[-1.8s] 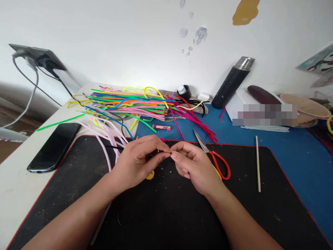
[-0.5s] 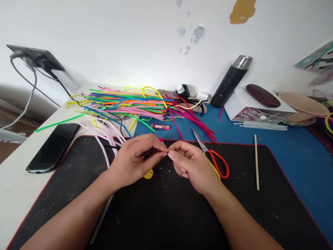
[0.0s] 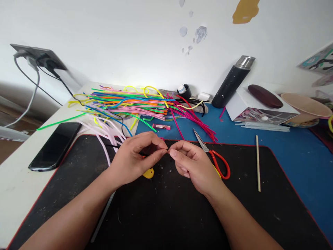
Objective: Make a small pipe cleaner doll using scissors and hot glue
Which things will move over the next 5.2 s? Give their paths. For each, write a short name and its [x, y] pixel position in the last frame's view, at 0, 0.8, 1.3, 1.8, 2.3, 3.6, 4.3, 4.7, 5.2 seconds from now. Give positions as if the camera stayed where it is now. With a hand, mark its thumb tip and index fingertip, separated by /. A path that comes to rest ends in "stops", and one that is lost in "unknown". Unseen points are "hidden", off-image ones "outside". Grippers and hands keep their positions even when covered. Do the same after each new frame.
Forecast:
yellow hot glue gun: [149, 173] [149, 173] [128, 163] [128, 178] [188, 160] [182, 136] [189, 151] [195, 150] [194, 146]
black pipe cleaner: [114, 146] [114, 146] [114, 146] [114, 146] [114, 146] [126, 136] [146, 130] [136, 131] [139, 136]
left hand: [164, 150]/[165, 152] [135, 120]/[132, 122] [116, 106]/[116, 113] [127, 112]/[125, 118] [126, 113]/[125, 118] [136, 119]/[133, 121] [147, 129]/[148, 130] [139, 126]/[138, 128] [143, 132]/[141, 134]
right hand: [169, 149]/[170, 155] [150, 165]/[151, 161] [140, 177]/[140, 162] [144, 189]/[139, 177] [197, 170]/[190, 170] [178, 155]/[179, 151] [176, 158]/[174, 155] [181, 154]/[180, 152] [179, 151]/[179, 149]

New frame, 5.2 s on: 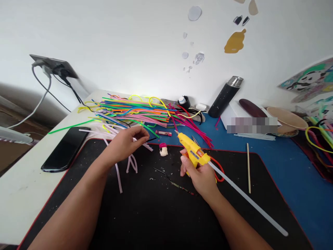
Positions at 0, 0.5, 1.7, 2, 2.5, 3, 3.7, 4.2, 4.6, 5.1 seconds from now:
yellow hot glue gun: [194, 151] [194, 140] [181, 142] [178, 142] [179, 142] [179, 144] [183, 143] [183, 144] [186, 142] [189, 144]
black pipe cleaner: [147, 141] hidden hidden [114, 154] stops
left hand: [149, 137]/[147, 140] [161, 143]/[158, 144] [162, 151]/[160, 154] [162, 152]/[161, 154] [162, 151]/[160, 153] [163, 151]/[162, 153] [164, 152]/[164, 155] [162, 149]/[161, 151] [163, 149]/[162, 152] [162, 147]/[160, 149]
right hand: [181, 155]/[180, 153] [183, 142]/[183, 142] [172, 145]/[172, 146] [170, 144]/[169, 145] [171, 144]/[171, 146] [170, 147]/[170, 149] [174, 146]/[174, 147] [175, 147]/[174, 148] [176, 146]/[176, 147] [179, 146]/[178, 148]

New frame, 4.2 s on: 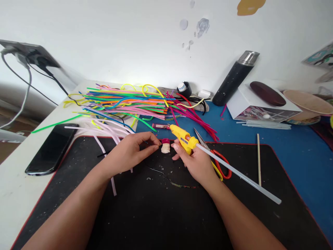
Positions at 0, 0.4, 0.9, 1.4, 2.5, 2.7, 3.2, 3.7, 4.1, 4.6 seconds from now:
yellow hot glue gun: [184, 138] [187, 137] [191, 139] [192, 141] [192, 157] [192, 157] [189, 157] [192, 154] [193, 152] [188, 155]
left hand: [159, 146]/[158, 148] [159, 147]/[159, 149] [159, 143]/[157, 146] [155, 137]/[153, 139] [155, 137]/[154, 139] [156, 137]/[154, 139] stops
right hand: [174, 143]/[174, 143] [176, 142]/[176, 142] [179, 142]/[179, 143] [179, 142]/[179, 149] [181, 161]/[184, 164] [180, 161]/[185, 167] [179, 161]/[186, 172] [180, 158]/[194, 180] [181, 157]/[197, 181] [178, 160]/[184, 172]

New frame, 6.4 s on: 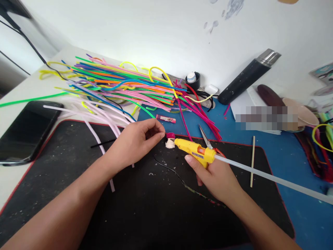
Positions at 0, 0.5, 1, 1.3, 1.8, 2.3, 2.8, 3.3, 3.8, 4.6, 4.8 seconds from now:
left hand: [165, 135]/[163, 138] [166, 135]/[163, 137] [165, 134]/[163, 137] [166, 134]/[163, 137] [166, 135]/[163, 138] [166, 135]/[164, 138] [165, 135]/[163, 139] [165, 135]/[163, 139] [165, 135]/[163, 139] [168, 135]/[166, 138] [169, 139]/[169, 142]
right hand: [186, 155]/[188, 165] [188, 157]/[190, 165] [190, 155]/[198, 174] [190, 156]/[192, 168] [187, 157]/[189, 167] [186, 155]/[192, 169] [186, 155]/[195, 170] [184, 154]/[196, 171] [185, 155]/[195, 170] stops

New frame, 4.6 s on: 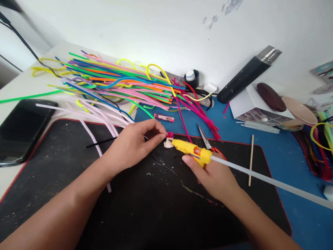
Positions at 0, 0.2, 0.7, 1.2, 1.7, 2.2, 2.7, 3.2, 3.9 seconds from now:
yellow hot glue gun: [193, 151] [193, 151] [193, 152] [193, 152] [193, 152] [193, 151] [194, 151] [195, 152] [206, 151]
left hand: [165, 135]/[164, 138] [167, 138]/[167, 141] stops
right hand: [183, 154]/[190, 168] [183, 154]/[191, 169] [183, 154]/[187, 165] [183, 154]/[187, 165] [183, 155]/[187, 165] [184, 154]/[186, 163] [183, 154]/[186, 163] [184, 155]/[184, 160] [193, 153]/[191, 158]

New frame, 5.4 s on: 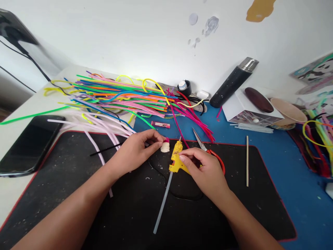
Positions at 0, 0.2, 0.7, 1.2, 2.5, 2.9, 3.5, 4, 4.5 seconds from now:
left hand: [164, 142]/[162, 145] [164, 142]/[162, 145] [163, 136]/[158, 139] [167, 141]/[162, 145] [164, 135]/[161, 136] [165, 151]/[168, 136] [165, 150]/[171, 140] [167, 152]/[172, 141] [168, 152]/[172, 141]
right hand: [182, 156]/[178, 158] [177, 154]/[174, 156] [175, 148]/[171, 150] [171, 145]/[168, 146] [178, 148]/[178, 151] [180, 148]/[179, 152] [177, 149]/[175, 152] [176, 151]/[173, 153] [176, 152]/[173, 154]

